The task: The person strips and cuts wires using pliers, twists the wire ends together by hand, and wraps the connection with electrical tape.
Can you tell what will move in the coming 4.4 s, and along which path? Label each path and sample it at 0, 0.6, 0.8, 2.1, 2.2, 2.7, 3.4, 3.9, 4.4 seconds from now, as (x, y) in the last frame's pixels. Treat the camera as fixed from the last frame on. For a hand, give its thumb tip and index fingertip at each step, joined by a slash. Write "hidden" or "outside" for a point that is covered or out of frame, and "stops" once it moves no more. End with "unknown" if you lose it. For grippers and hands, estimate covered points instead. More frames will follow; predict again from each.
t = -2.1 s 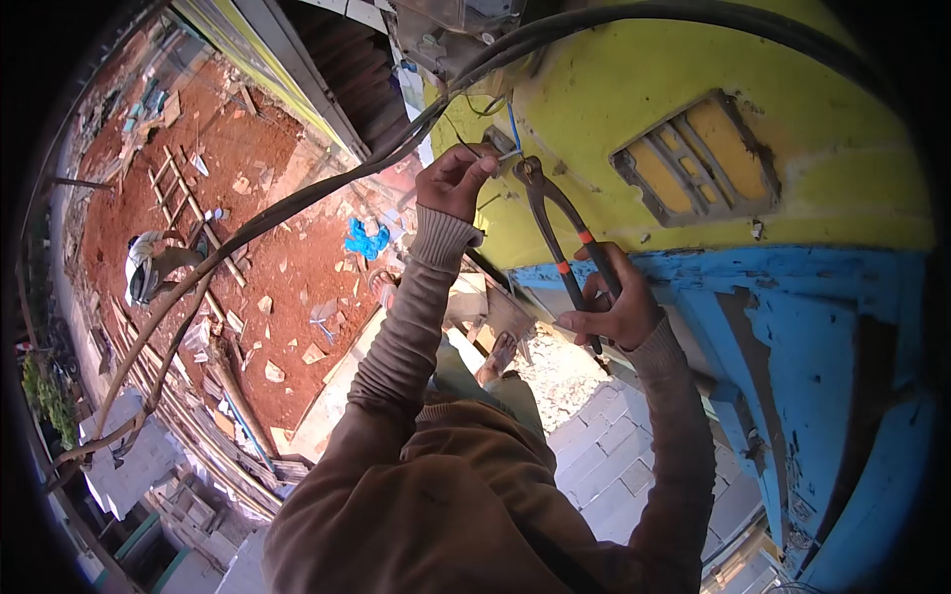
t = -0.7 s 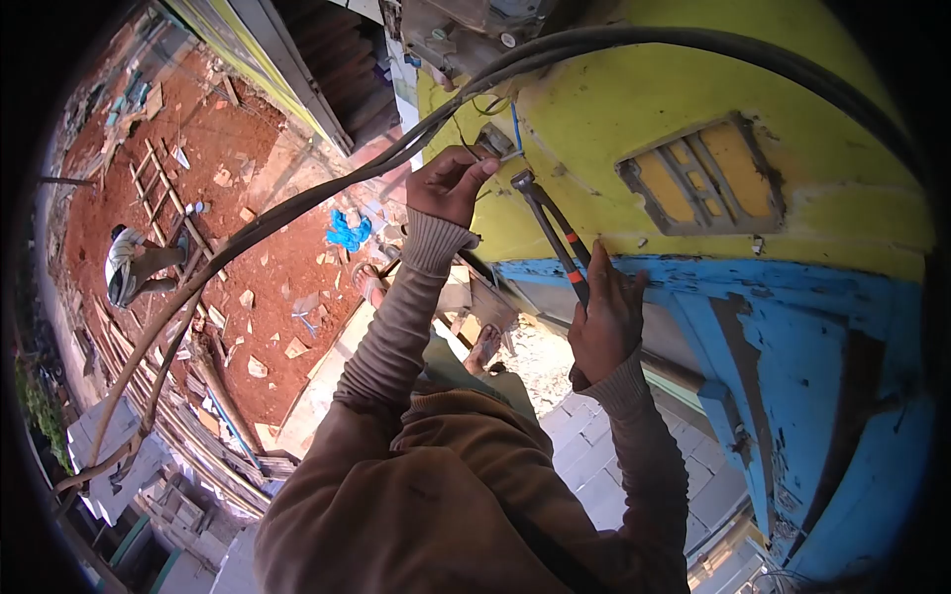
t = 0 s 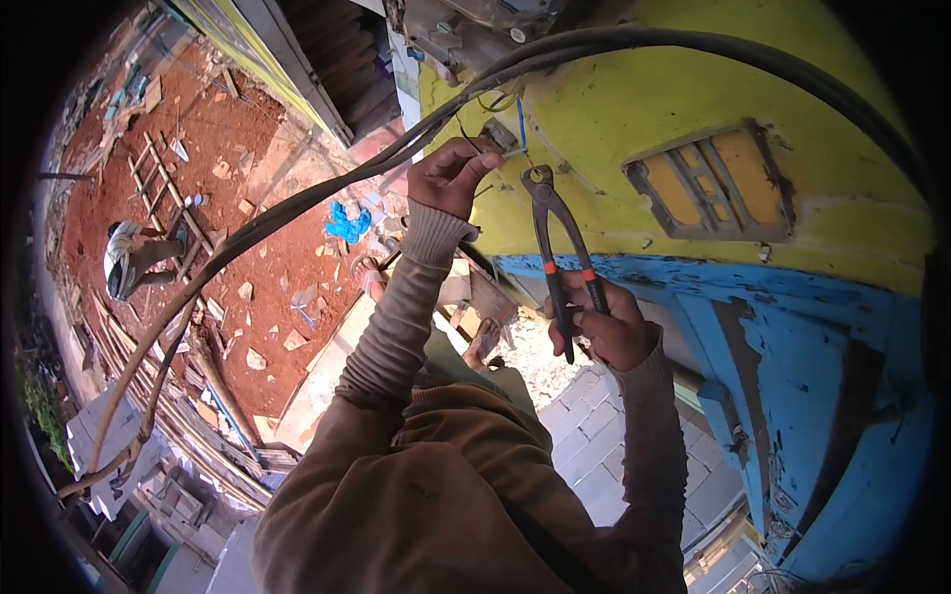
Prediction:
pincers with black and orange handles: (565, 255) (570, 254) (593, 244) (578, 250) (590, 247) (568, 251) (560, 248) (568, 282) (581, 270)
right hand: (576, 313)/(559, 274) (567, 317)/(598, 251) (595, 298)/(630, 243) (584, 294)/(615, 245) (600, 287)/(632, 243) (574, 301)/(594, 253) (570, 312)/(584, 247) (564, 350)/(557, 281) (590, 306)/(596, 262)

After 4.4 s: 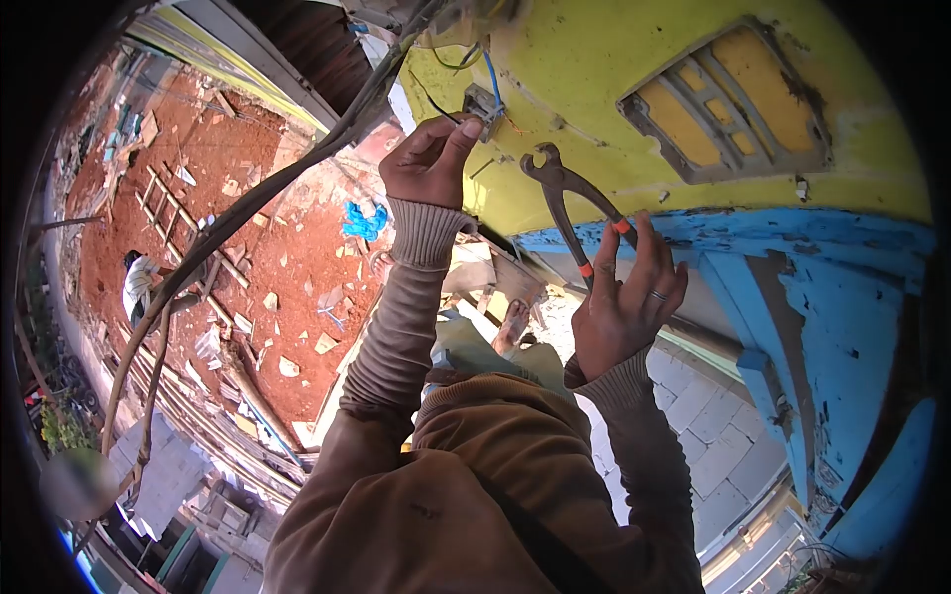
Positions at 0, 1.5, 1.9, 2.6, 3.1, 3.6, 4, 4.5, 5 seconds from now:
pincers with black and orange handles: (593, 235) (573, 212) (560, 235) (587, 217) (576, 215) (556, 237) (585, 230) (597, 215) (593, 208)
right hand: (609, 275)/(608, 224) (594, 261)/(597, 250) (596, 319)/(581, 309) (600, 255)/(608, 204) (593, 266)/(594, 241) (577, 311)/(567, 299) (582, 288)/(579, 232) (610, 245)/(614, 205) (610, 234)/(613, 201)

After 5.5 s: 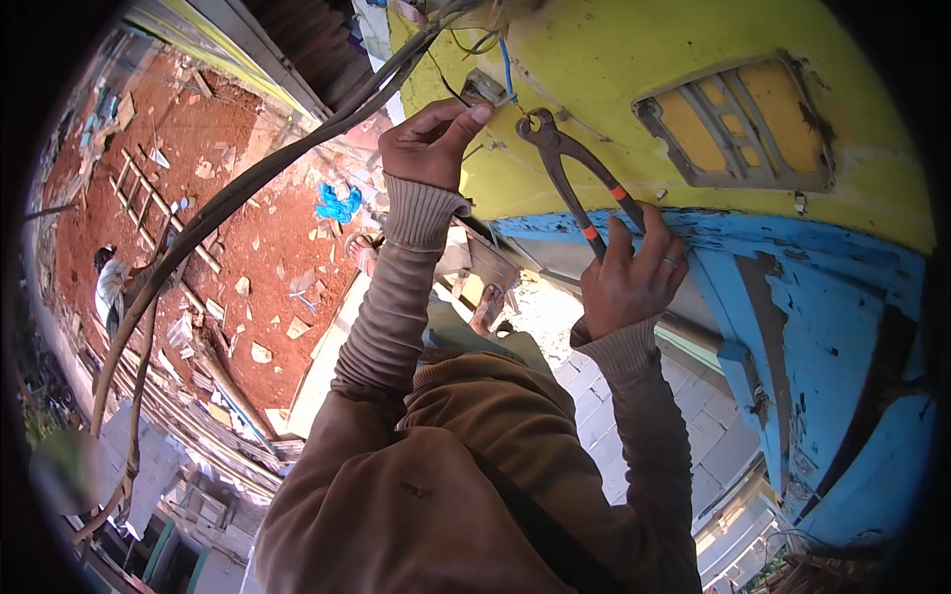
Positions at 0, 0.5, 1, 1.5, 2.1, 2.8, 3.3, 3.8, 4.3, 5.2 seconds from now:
pincers with black and orange handles: (594, 200) (588, 201) (572, 213) (589, 205) (571, 209) (585, 201) (570, 209) (562, 219) (573, 223) (555, 222)
right hand: (627, 239)/(624, 230) (599, 258)/(606, 241) (589, 291)/(570, 288) (613, 258)/(612, 213) (591, 280)/(588, 274) (610, 253)/(612, 210) (590, 275)/(573, 254) (592, 297)/(569, 282) (606, 296)/(592, 286) (569, 292)/(569, 293)

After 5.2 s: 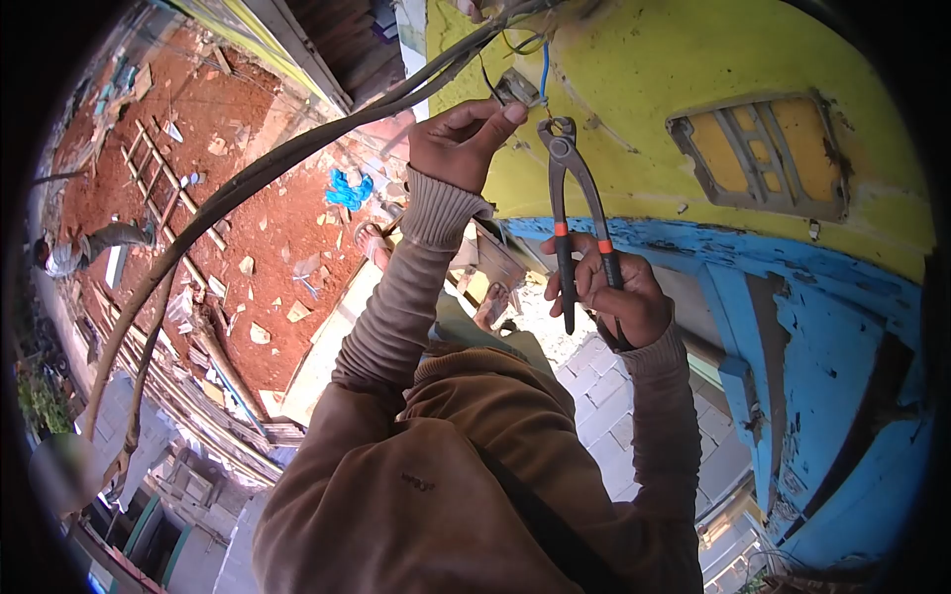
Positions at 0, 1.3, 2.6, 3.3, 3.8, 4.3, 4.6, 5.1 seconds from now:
pincers with black and orange handles: (580, 226) (577, 214) (585, 207) (563, 198) (571, 202) (549, 196) (543, 186) (551, 183)
white electrical cable with stripped wire ends: (525, 110) (523, 118) (528, 136) (523, 141) (526, 141) (529, 148) (529, 145) (535, 140)
left hand: (519, 111)/(511, 115) (510, 126)/(511, 119) (506, 141)/(505, 137) (504, 149)/(506, 147) (509, 144)/(507, 147) (503, 143)/(510, 152) (501, 147)/(505, 151) (497, 115)/(503, 147)
right hand: (587, 294)/(587, 296) (594, 294)/(580, 259) (594, 272)/(581, 236) (582, 267)/(575, 223) (582, 271)/(571, 233) (568, 272)/(555, 244) (558, 262)/(545, 235) (560, 251)/(552, 218)

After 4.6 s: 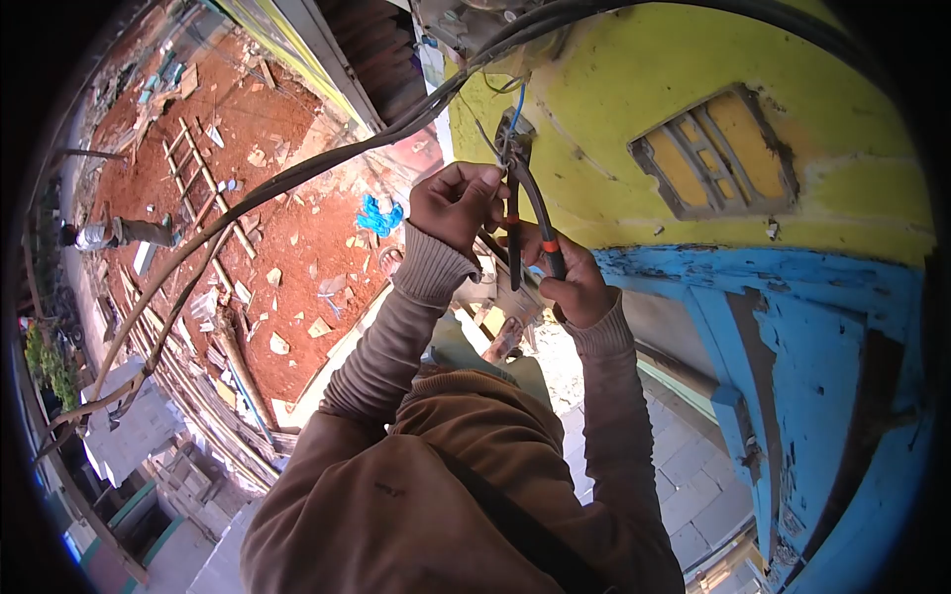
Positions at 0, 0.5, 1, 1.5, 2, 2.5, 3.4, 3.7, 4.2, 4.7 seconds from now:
pincers with black and orange handles: (530, 211) (539, 209) (537, 216) (617, 350) (762, 420) (756, 420) hidden hidden hidden hidden
white electrical cable with stripped wire ends: (501, 169) (505, 164) (505, 210) (503, 203) (508, 209) stops
left hand: (492, 175)/(497, 179) (488, 147)/(495, 176) (466, 155)/(496, 170) (482, 240)/(480, 230) (475, 331)/(468, 324) (421, 370)/(419, 371) (420, 393)/(421, 396) (410, 377)/(412, 379) (415, 397)/(402, 387) (402, 377)/(384, 378)
right hand: (543, 280)/(530, 254) (547, 271)/(539, 240) (537, 281)/(536, 262) (626, 393)/(630, 382) (743, 442)/(767, 438) (750, 432)/(769, 425) (771, 425)/(773, 421) (768, 420)/(772, 415) (558, 351)/(563, 346) (430, 328)/(433, 319)

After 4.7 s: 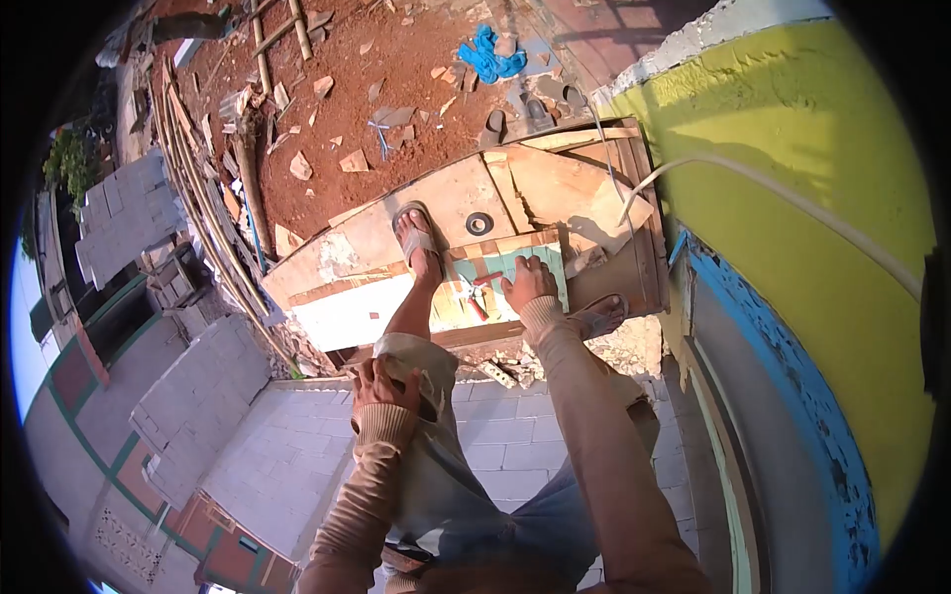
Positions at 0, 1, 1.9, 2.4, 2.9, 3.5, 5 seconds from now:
roll of black electrical tape: (478, 224) (468, 221) (655, 570) hidden hidden hidden hidden
left hand: (415, 374)/(381, 356) (397, 371)/(372, 350) outside/(623, 580) unknown
right hand: (503, 279)/(517, 264) (456, 234)/(475, 215) (666, 564)/(669, 472) unknown

